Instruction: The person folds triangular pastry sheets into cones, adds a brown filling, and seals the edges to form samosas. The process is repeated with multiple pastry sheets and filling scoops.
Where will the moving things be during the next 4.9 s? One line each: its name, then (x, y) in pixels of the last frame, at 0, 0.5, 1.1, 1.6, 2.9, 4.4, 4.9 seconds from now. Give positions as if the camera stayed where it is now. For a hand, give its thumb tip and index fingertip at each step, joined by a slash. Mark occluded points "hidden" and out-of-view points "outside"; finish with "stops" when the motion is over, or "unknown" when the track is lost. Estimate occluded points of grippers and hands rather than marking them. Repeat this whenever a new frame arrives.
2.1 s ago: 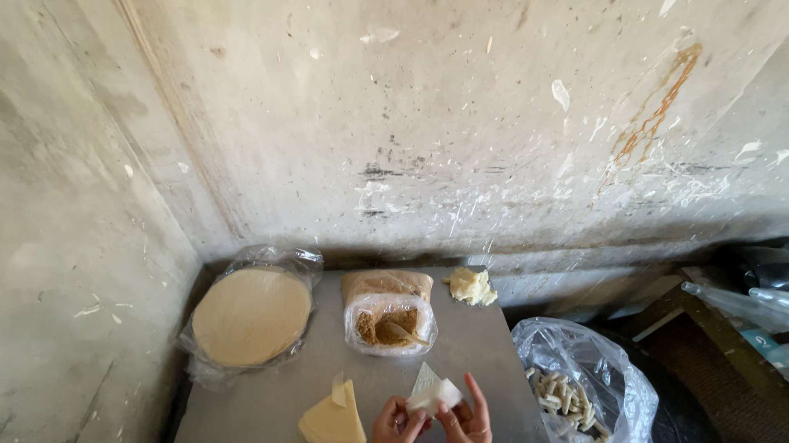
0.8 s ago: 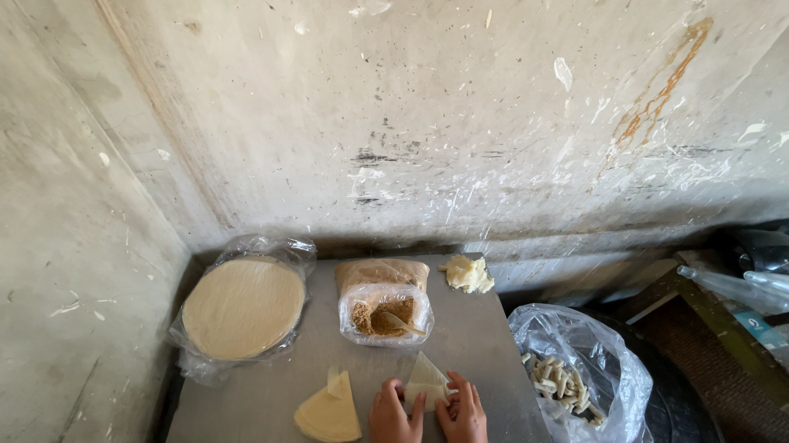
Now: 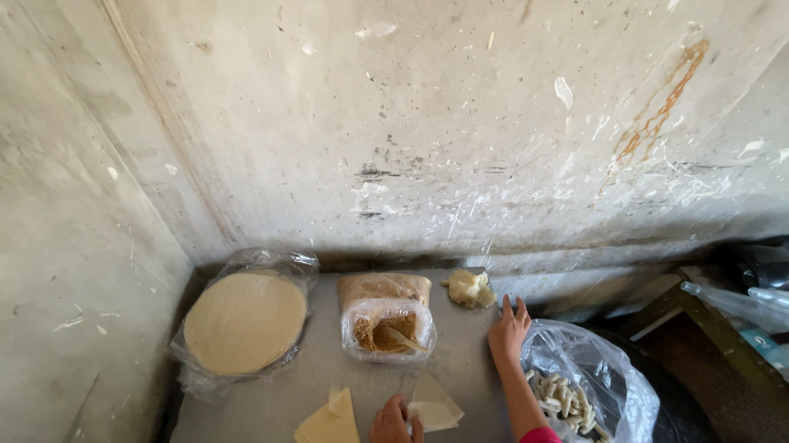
right hand: (503, 318)/(506, 294) (498, 327)/(490, 300) (465, 394)/(434, 374) (465, 380)/(427, 357) (503, 327)/(487, 302) (467, 396)/(430, 380) (471, 389)/(445, 370)

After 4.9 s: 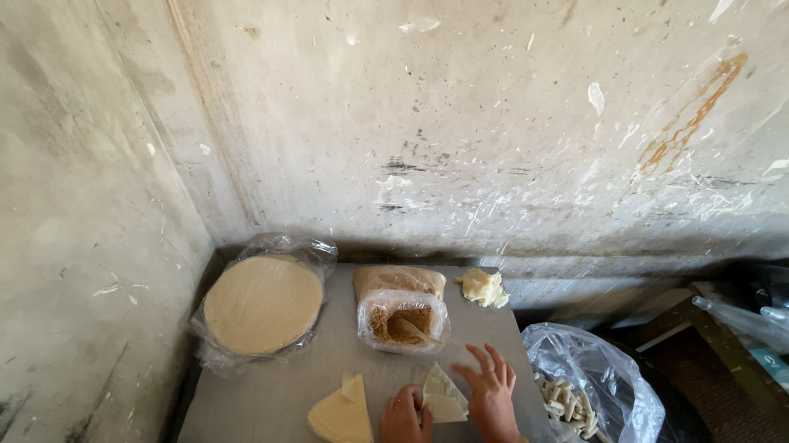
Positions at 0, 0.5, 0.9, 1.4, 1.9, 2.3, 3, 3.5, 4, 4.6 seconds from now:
translucent plastic spoon: (413, 329) (405, 331) (406, 331) (437, 351) (458, 403) (461, 405) (433, 338) (408, 333) stops
left hand: (428, 407)/(417, 387) (426, 409)/(417, 387) (426, 409)/(417, 388) (429, 410)/(418, 389) (429, 416)/(416, 392) (433, 420)/(418, 391) (421, 417)/(413, 390) (427, 422)/(417, 395) (428, 427)/(427, 402) (432, 402)/(428, 398)
right hand: (481, 384)/(457, 363) (424, 345)/(433, 321) (425, 345)/(435, 324) (470, 368)/(480, 351) (495, 418)/(504, 394) (495, 423)/(503, 411) (465, 358)/(477, 343) (466, 404)/(475, 376) (455, 405)/(469, 373) (450, 423)/(456, 378)

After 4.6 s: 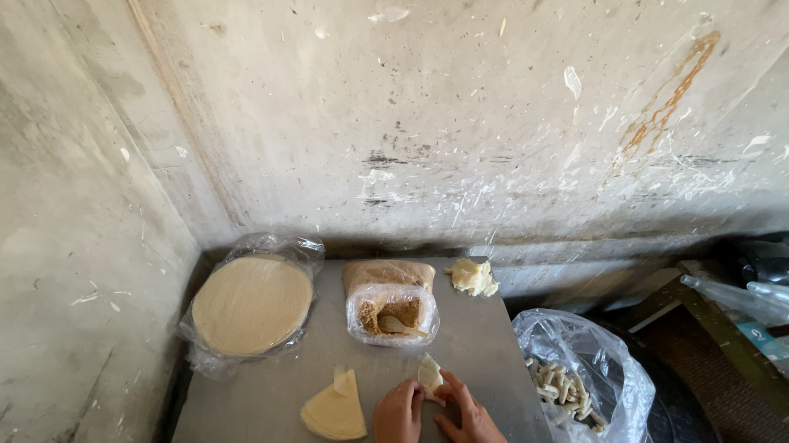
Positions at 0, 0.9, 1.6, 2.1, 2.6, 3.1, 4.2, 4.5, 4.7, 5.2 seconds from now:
thin triangular pastry sheet: (430, 379) (427, 372) (427, 373) (427, 364) (428, 354) (502, 350) hidden hidden hidden hidden
thin triangular pastry sheet: hidden hidden hidden hidden hidden hidden hidden (344, 378) (417, 357) (427, 398)
small pastry scrap: (341, 380) (341, 380) (341, 380) (341, 380) (341, 380) (341, 380) (301, 414) (302, 416) (300, 417) (389, 417)
left hand: (423, 395)/(418, 390) (424, 392)/(418, 386) (423, 382)/(414, 376) (414, 381)/(413, 361) (412, 386)/(410, 356) (334, 404)/(328, 385) (291, 412)/(289, 411) (294, 411)/(292, 409) (293, 412)/(289, 410) (390, 415)/(386, 395)
right hand: (441, 415)/(445, 370) (442, 389)/(447, 365) (436, 379)/(441, 351) (453, 393)/(439, 349) (450, 365)/(448, 323) (517, 359)/(531, 331) (328, 406)/(329, 367) (358, 381)/(369, 346) (440, 351)/(452, 322) (437, 402)/(450, 360)

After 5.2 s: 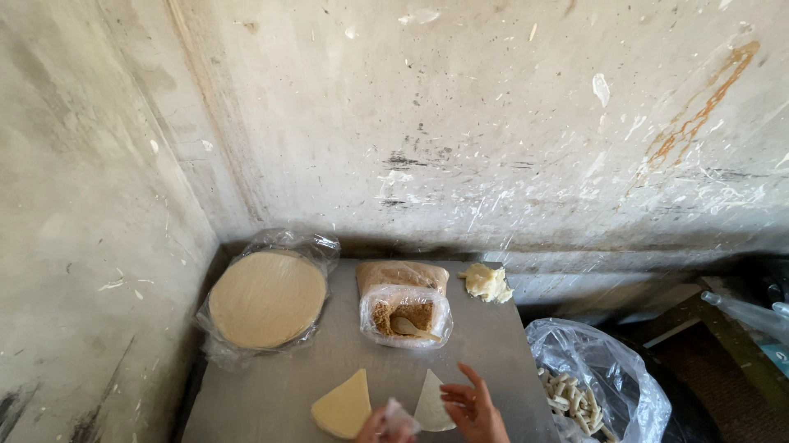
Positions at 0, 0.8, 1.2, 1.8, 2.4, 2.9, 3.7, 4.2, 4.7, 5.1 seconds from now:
small pastry scrap: (398, 416) (434, 416) (432, 414) (429, 411) (439, 414) (439, 414) hidden hidden hidden hidden
left hand: (400, 415)/(396, 394) (424, 414)/(412, 393) (423, 414)/(411, 404) (430, 415)/(414, 392) (435, 406)/(417, 389) (434, 410)/(421, 398) (430, 420)/(416, 396) stops
right hand: (448, 404)/(462, 363) (444, 405)/(456, 375) (447, 404)/(456, 377) (447, 405)/(461, 373) (511, 307)/(514, 284) (518, 321)/(507, 304) (467, 400)/(432, 380) (466, 395)/(430, 385) (465, 399)/(438, 376) (451, 404)/(434, 379)

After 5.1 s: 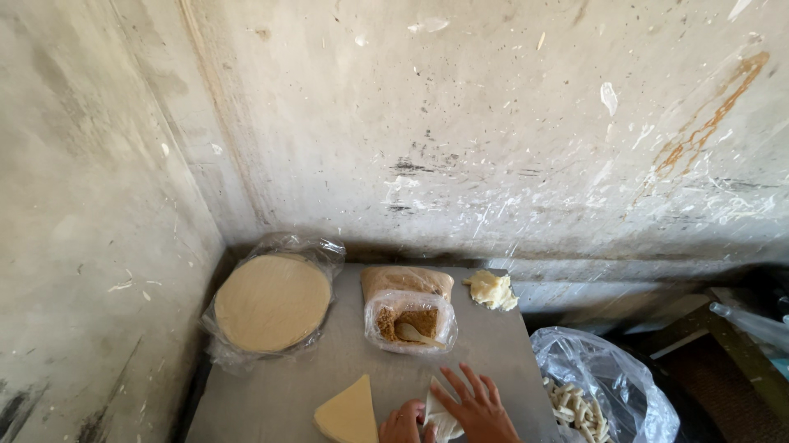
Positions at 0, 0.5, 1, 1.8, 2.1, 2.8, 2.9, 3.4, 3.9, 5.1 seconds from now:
translucent plastic spoon: (413, 335) (413, 335) (417, 329) (416, 330) (422, 334) (465, 410) (465, 411) (464, 419) (463, 410) (413, 331)
left hand: (433, 428)/(420, 404) (433, 428)/(419, 404) (430, 426)/(420, 406) (443, 419)/(420, 409) (442, 427)/(421, 407) (430, 427)/(420, 403) (430, 428)/(420, 403) (431, 428)/(419, 405) (430, 426)/(420, 406) (430, 435)/(433, 421)
right hand: (454, 412)/(437, 387) (454, 415)/(443, 392) (448, 352)/(446, 337) (434, 339)/(443, 322) (445, 346)/(456, 330) (496, 423)/(508, 403) (497, 428)/(509, 405) (499, 429)/(507, 420) (500, 425)/(503, 414) (457, 423)/(465, 387)

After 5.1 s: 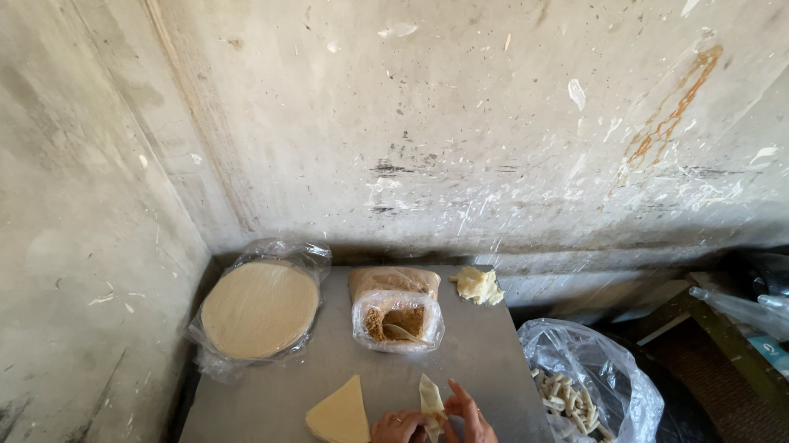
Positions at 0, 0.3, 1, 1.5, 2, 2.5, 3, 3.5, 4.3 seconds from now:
stack of triangular pastry sheets: (340, 415) (340, 415) (340, 415) (340, 415) (340, 415) (340, 415) (339, 413) (358, 400) (408, 403)
thin triangular pastry sheet: (432, 402) (431, 396) (431, 394) (429, 389) (427, 386) (424, 367) hidden hidden hidden
left hand: (424, 433)/(426, 419) (425, 417)/(422, 412) (429, 415)/(423, 408) (428, 403)/(421, 397) (419, 383)/(406, 369) (367, 408)/(349, 401) (318, 412)/(304, 411) (357, 410)/(331, 406) (397, 405)/(371, 401)
right hand: (449, 419)/(455, 383) (442, 426)/(453, 384) (440, 410)/(442, 380) (440, 400)/(438, 376) (444, 404)/(432, 383) (446, 388)/(424, 360) (591, 384)/(598, 368) (373, 420)/(379, 391) (455, 395)/(453, 371)

